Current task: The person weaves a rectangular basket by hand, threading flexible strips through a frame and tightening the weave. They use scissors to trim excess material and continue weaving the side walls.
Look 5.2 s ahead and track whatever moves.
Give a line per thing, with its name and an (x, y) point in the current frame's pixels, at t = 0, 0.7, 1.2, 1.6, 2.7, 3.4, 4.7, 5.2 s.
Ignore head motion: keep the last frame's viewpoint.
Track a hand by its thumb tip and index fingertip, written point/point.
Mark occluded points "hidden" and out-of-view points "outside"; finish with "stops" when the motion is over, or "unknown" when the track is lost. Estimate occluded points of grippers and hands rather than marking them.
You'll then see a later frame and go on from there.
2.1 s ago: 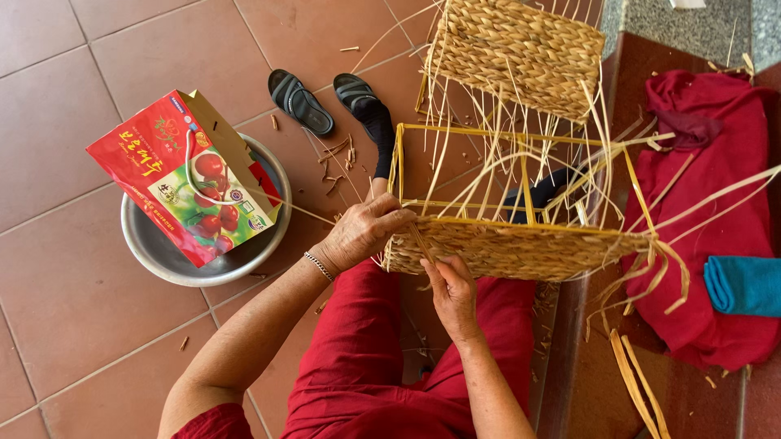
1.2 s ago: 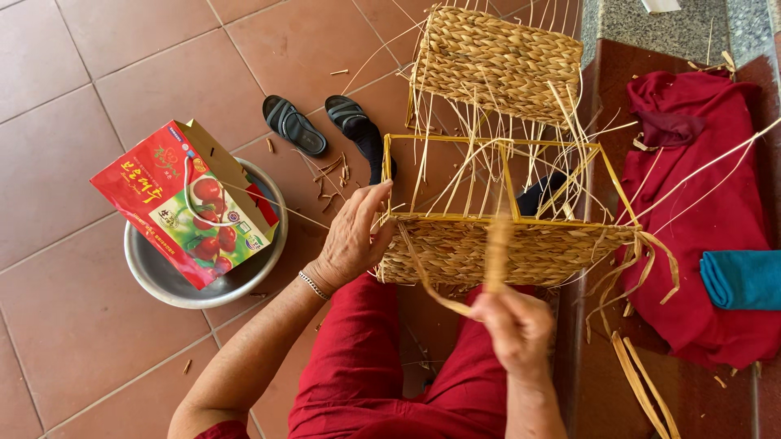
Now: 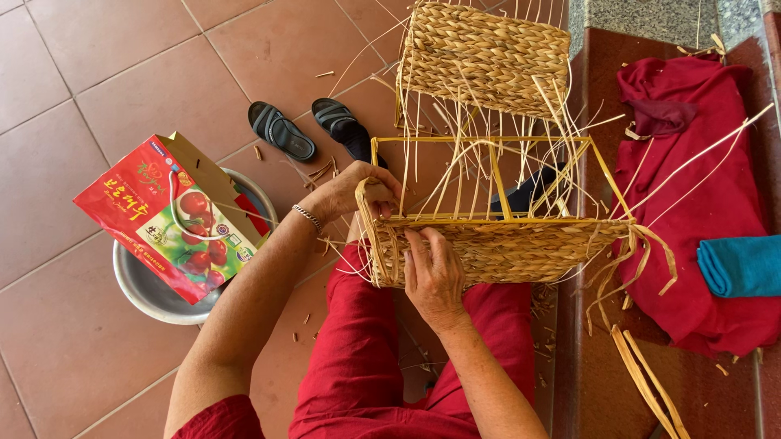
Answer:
flat tan weaving strip: (366, 219) (398, 239) (424, 240) (392, 249) (422, 292) (401, 262) (451, 308) (428, 229)
left hand: (390, 196)/(399, 199) (388, 229)/(392, 213) (390, 222)/(388, 215) (386, 218)/(396, 219) (394, 227)/(394, 220) (383, 240)/(391, 229) (375, 204)/(395, 213) (412, 213)/(417, 195)
right hand: (408, 251)/(409, 229) (400, 251)/(397, 230) (407, 252)/(404, 233) (400, 237)/(406, 228) (449, 369)/(447, 365) (404, 266)/(413, 268) (480, 291)/(470, 292) (448, 229)/(443, 262)

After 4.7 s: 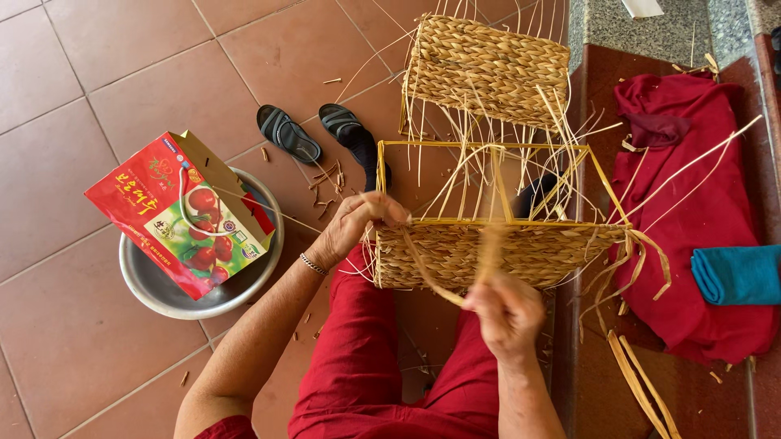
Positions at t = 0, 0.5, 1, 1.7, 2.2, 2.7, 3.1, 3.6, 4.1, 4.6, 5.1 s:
flat tan weaving strip: (454, 296) (434, 223) (420, 224) (431, 225) (424, 221) (429, 222) (405, 207) (404, 187) stops
flat tan weaving strip: hidden hidden hidden hidden hidden hidden (414, 268) (419, 272) (422, 255) (435, 278) (439, 317)
left hand: (379, 205)/(399, 214) (415, 214)/(420, 197) (404, 205)/(410, 191) (413, 219)/(413, 207) (416, 214)/(420, 202) (397, 232)/(406, 213) (405, 224)/(399, 218) (400, 232)/(403, 214) (398, 235)/(398, 221) (402, 221)/(398, 213) (441, 354)/(443, 350)
right hand: (480, 291)/(470, 292) (450, 230)/(444, 263) (420, 250)/(421, 228) (423, 254)/(415, 227) (414, 236)/(426, 224) (413, 241)/(420, 242) (417, 327)/(419, 324) (423, 336)/(434, 327) (419, 247)/(428, 253) (440, 290)/(439, 280) (461, 353)/(462, 339)

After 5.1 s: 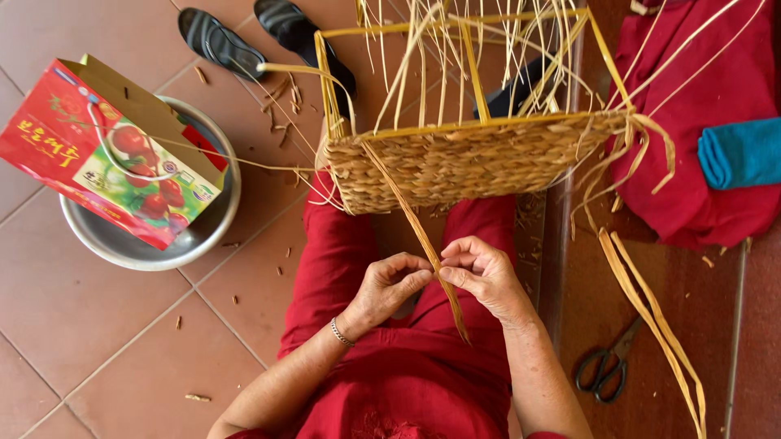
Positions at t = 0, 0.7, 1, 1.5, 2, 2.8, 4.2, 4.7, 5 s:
flat tan weaving strip: (421, 238) (404, 236) (403, 238) (403, 241) (404, 227) (459, 149) (399, 212) (377, 251) (394, 182)
left hand: (425, 274)/(428, 270) (417, 278)/(418, 275) (415, 277)/(415, 277) (414, 280)/(415, 278) (378, 257)/(378, 258) (306, 219)/(302, 220) (389, 210)/(398, 202) (338, 211)/(346, 214) (298, 186)/(309, 189)
right hand: (446, 271)/(446, 257) (429, 272)/(438, 274) (429, 273)/(433, 273) (427, 275)/(426, 277) (454, 257)/(448, 259) (559, 145)/(562, 135) (417, 263)/(411, 264) (379, 166)/(387, 167) (397, 165)/(404, 167)

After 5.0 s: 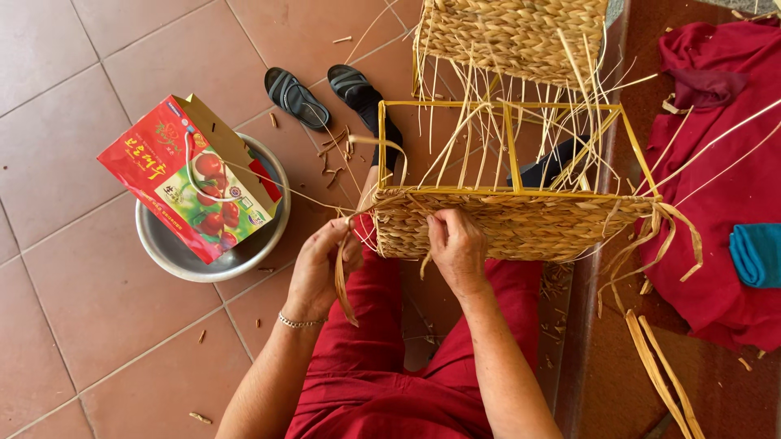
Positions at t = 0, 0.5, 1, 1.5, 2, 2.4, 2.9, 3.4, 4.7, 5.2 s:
flat tan weaving strip: (388, 144) (388, 144) (388, 144) (395, 121) (393, 111) (391, 103) (390, 131) (385, 143) (430, 191) (467, 244)
flat tan weaving strip: (427, 232) (408, 271) (478, 250) (448, 209) (441, 202) (410, 162) (414, 161) (414, 157) (406, 151) (391, 155)
left hand: (340, 223)/(349, 227) (410, 285)/(414, 276) (373, 223)/(381, 216) (403, 148)/(403, 131) (423, 176)/(434, 135) (416, 149)/(420, 147) (410, 176)/(411, 166) (416, 190)/(426, 178) (424, 174)/(427, 168) (420, 194)/(437, 179)
right hand: (431, 217)/(438, 220) (432, 327)/(416, 316) (530, 277)/(536, 266) (446, 245)/(440, 230) (455, 207)/(445, 192) (445, 200)/(447, 189) (430, 222)/(425, 195) (428, 222)/(427, 197) (431, 232)/(437, 236) (499, 283)/(503, 284)

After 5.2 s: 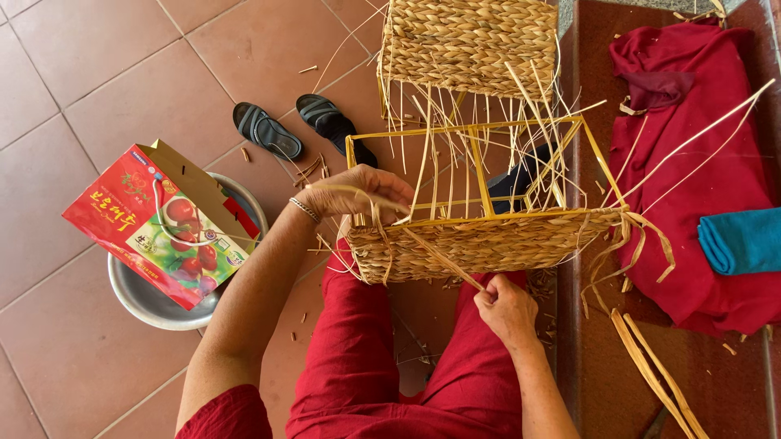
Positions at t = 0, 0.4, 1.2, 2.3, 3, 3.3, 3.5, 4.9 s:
flat tan weaving strip: (449, 263) (461, 260) (426, 244) (494, 224) (425, 248) (410, 261) (393, 244) (381, 230)
flat tan weaving strip: (360, 193) (378, 152) stops
left hand: (397, 219)/(413, 201) (399, 228)/(406, 213) (396, 201)/(402, 197) (363, 209)/(386, 198) (397, 220)/(385, 186) (392, 231)/(402, 215) (383, 202)/(384, 192) (380, 214)/(384, 207)
right hand: (487, 294)/(491, 294) (502, 293)/(509, 293) (421, 268)/(424, 261) (547, 274)/(554, 230) (431, 258)/(434, 277) (415, 257)/(417, 277) (416, 229)/(417, 231) (391, 241)/(392, 220)

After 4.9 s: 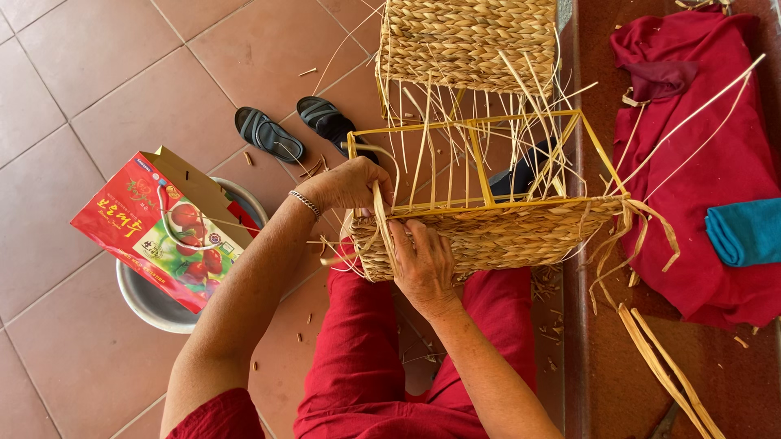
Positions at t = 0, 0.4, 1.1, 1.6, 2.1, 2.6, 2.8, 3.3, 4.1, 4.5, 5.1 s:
flat tan weaving strip: (383, 229) (381, 228) (380, 235) (379, 227) (379, 230) (388, 227) (386, 227) (381, 230) (385, 229) (381, 231) (366, 227)
flat tan weaving strip: (378, 150) (378, 150) (378, 150) (378, 150) (377, 163) (372, 158) (378, 171) (387, 185) (396, 184) (438, 241) (479, 255)
left hand: (382, 213)/(385, 206) (375, 211)/(390, 202) (370, 210)/(385, 210) (374, 204)/(383, 199) (393, 216)/(398, 209) (392, 216)/(394, 212) (393, 210)/(398, 210) (391, 206)/(398, 205) (393, 208)/(403, 198) (379, 229)/(401, 194) (390, 227)/(393, 209)
right hand: (393, 240)/(393, 219) (392, 240)/(393, 220) (387, 244)/(391, 219) (392, 245)/(389, 217) (406, 244)/(404, 222) (402, 242)/(399, 226) (400, 241)/(401, 223) (398, 224)/(408, 224) (405, 227)/(412, 233) (472, 261)/(477, 263) (517, 282)/(526, 273)

